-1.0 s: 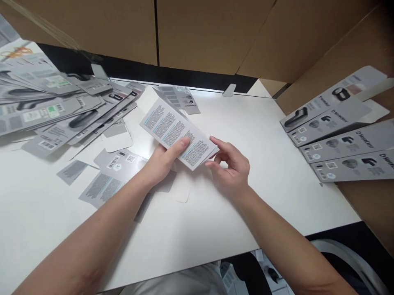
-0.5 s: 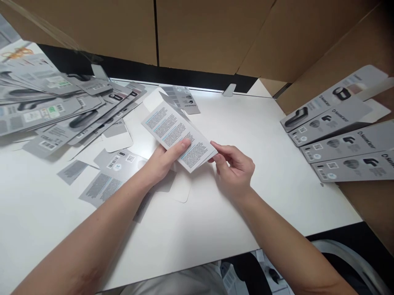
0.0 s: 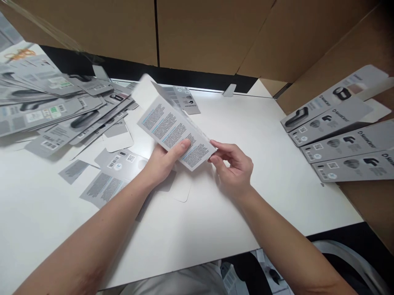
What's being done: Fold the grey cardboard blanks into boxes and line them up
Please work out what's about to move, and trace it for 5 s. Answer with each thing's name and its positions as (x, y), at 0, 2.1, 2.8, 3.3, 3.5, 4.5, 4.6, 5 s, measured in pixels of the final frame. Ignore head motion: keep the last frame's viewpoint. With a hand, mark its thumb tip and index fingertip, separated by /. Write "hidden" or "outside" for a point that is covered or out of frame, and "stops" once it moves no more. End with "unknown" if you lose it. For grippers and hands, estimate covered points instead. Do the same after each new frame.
grey printed cardboard box: (175, 128) (376, 209) stops
grey cardboard box blank: (183, 98) (183, 98) (174, 99) (179, 106) (178, 129) (200, 106) (202, 109) (206, 114)
left hand: (190, 139)/(191, 138) (190, 152)/(185, 140) (191, 150)/(187, 140) (188, 147)/(183, 136) (180, 139)/(173, 128) (177, 128)/(163, 133) (178, 130)/(165, 135) (166, 116)/(178, 134)
right hand: (212, 157)/(209, 145) (299, 137)/(303, 142) (185, 113)/(198, 110) (195, 122)/(204, 115) (211, 141)/(213, 126) (208, 130)/(202, 129) (209, 130)/(202, 127) (212, 137)/(207, 140)

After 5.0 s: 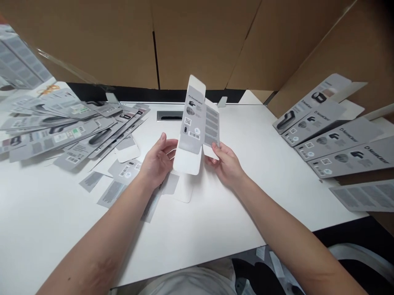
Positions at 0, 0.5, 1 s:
grey cardboard box blank: (199, 125) (176, 144) (168, 144)
right hand: (208, 143)/(205, 146) (190, 164)/(191, 171) (188, 164)/(198, 159)

